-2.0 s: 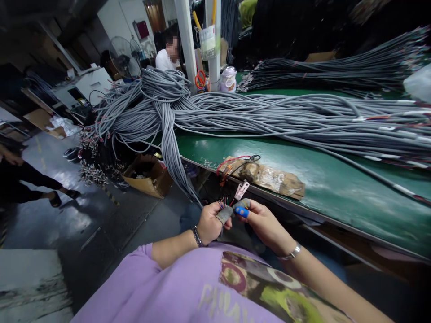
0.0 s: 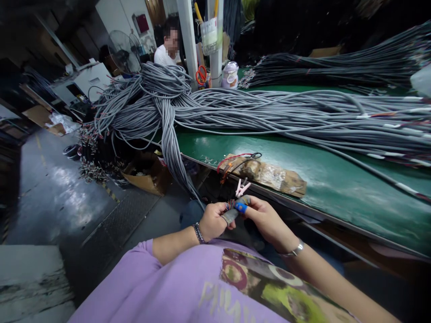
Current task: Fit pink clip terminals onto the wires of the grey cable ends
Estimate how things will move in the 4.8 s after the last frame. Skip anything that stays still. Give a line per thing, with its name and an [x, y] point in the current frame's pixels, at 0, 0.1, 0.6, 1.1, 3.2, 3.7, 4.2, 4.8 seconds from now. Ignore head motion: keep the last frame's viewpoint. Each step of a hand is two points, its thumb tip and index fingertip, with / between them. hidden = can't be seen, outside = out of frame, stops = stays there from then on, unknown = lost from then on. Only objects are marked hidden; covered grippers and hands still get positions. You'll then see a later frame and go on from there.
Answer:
bunch of grey cables with white sleeves: hidden hidden hidden hidden [254, 147] [267, 142] stops
left hand: [241, 212]/[236, 220] [240, 210]/[235, 221] [237, 200]/[235, 207] [239, 203]/[237, 209] [186, 135]/[190, 130] [211, 123]/[214, 119] [200, 140]/[200, 139] [222, 145]/[221, 136]
right hand: [235, 205]/[238, 209] [235, 205]/[239, 209] [250, 178]/[238, 188] [251, 178]/[238, 187] unknown

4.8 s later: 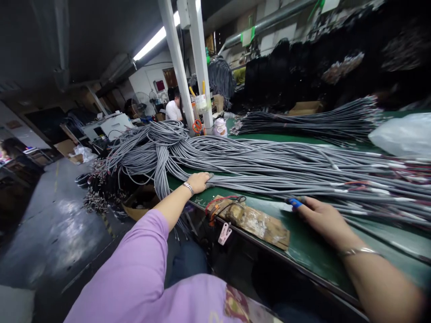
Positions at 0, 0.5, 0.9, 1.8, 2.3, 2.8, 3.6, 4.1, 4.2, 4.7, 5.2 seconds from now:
bunch of grey cables with white sleeves: [249, 188] [249, 193] [250, 192] [257, 213] [228, 246] [232, 311] [195, 249] [183, 252] [182, 251] [169, 243] [143, 239]
left hand: [213, 185]/[213, 176] [213, 195]/[210, 185] [204, 193]/[210, 186] [237, 213]/[241, 207] [197, 241]/[203, 226] [219, 318]/[222, 299] [208, 304]/[221, 281] [201, 272]/[200, 279] [199, 270]/[201, 272] [184, 256]/[189, 254] [142, 232]/[154, 245]

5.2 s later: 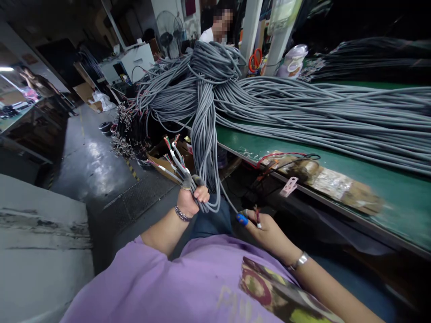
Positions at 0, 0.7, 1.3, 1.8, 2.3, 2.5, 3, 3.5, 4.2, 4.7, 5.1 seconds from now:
bunch of grey cables with white sleeves: [189, 179] [250, 204] [221, 190] [221, 194] [227, 201] [223, 198] [226, 205] [199, 198] [228, 209] [241, 201] [242, 196]
left hand: [190, 173]/[202, 186] [259, 240]/[261, 228] [236, 189]/[236, 198] [233, 192]/[241, 189] [244, 208]/[243, 195] [233, 197]/[234, 192] [241, 207]/[237, 210] [209, 207]/[203, 213] [243, 215]/[248, 222] [262, 214]/[250, 214] [261, 204]/[259, 209]
right hand: [239, 218]/[247, 230] [242, 213]/[241, 210] [243, 211]/[237, 207] [235, 218]/[233, 216] [239, 221]/[236, 218] [240, 217]/[239, 218] [247, 209]/[247, 212] [257, 209]/[259, 214] [251, 210]/[249, 212] [269, 204]/[261, 208] [261, 212]/[255, 194]

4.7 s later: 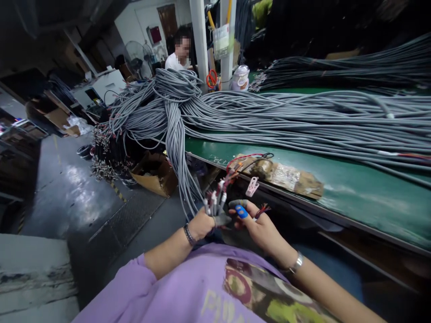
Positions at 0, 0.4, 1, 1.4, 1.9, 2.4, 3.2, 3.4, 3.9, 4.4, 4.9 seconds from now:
bunch of grey cables with white sleeves: [215, 208] [216, 203] [216, 205] [226, 209] [229, 210] [215, 200] [222, 203] [220, 202] [223, 205] [219, 204] [218, 202]
left hand: [233, 218]/[226, 219] [231, 208]/[233, 213] [236, 215]/[228, 216] [239, 218]/[235, 228] [240, 223]/[233, 221] [233, 206]/[230, 209] [239, 209]/[233, 215] [237, 205]/[232, 214] [239, 210]/[234, 218] [236, 209]/[231, 218] [236, 206]/[230, 215]
right hand: [236, 207]/[233, 212] [233, 216]/[227, 199] [235, 209]/[232, 210] [238, 215]/[241, 218] [236, 217]/[240, 219] [236, 211]/[241, 218] [235, 206]/[237, 210] [236, 202]/[238, 208] [235, 204]/[236, 209] [243, 197]/[248, 207] [236, 209]/[240, 212]

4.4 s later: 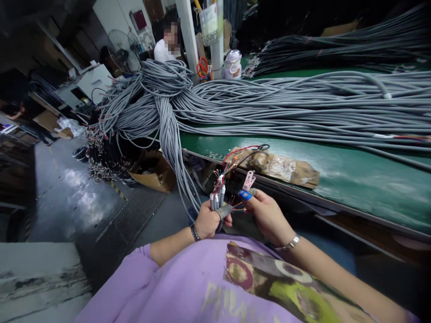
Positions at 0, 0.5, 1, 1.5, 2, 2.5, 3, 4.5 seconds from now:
bunch of grey cables with white sleeves: [217, 201] [216, 199] [212, 197] [216, 200] [212, 198] [213, 198] [214, 197] [231, 190]
left hand: [233, 205]/[229, 213] [233, 201]/[228, 210] [230, 201]/[226, 209] [234, 204]/[228, 213] [229, 200]/[224, 210] [231, 199]/[226, 209] [231, 200]/[226, 209] [251, 194]/[245, 199]
right hand: [239, 193]/[245, 202] [233, 205]/[237, 207] [237, 207]/[236, 208] [231, 200]/[235, 206] [230, 203]/[233, 204] [233, 202]/[236, 205] [237, 201]/[239, 195] [256, 171]/[245, 178]

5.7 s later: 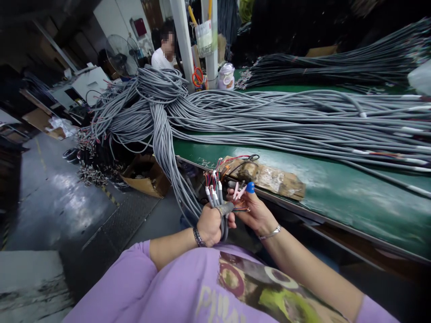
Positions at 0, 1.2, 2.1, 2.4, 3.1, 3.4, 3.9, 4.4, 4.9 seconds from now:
bunch of grey cables with white sleeves: [215, 197] [214, 199] [219, 210] [212, 207] [219, 201] [214, 203] [215, 201] [215, 205] [219, 208]
left hand: [234, 202]/[230, 207] [233, 203]/[230, 209] [238, 218]/[231, 225] [230, 210]/[226, 219] [239, 204]/[234, 213] [234, 207]/[231, 215] [235, 202]/[231, 210] [234, 208]/[230, 217] [237, 216]/[232, 223]
right hand: [249, 182]/[233, 190] [245, 182]/[235, 189] [231, 212]/[233, 216] [231, 211]/[235, 216] [243, 181]/[234, 189] [253, 180]/[235, 191] [244, 183]/[236, 190] [244, 193]/[234, 203] [236, 208]/[236, 213]

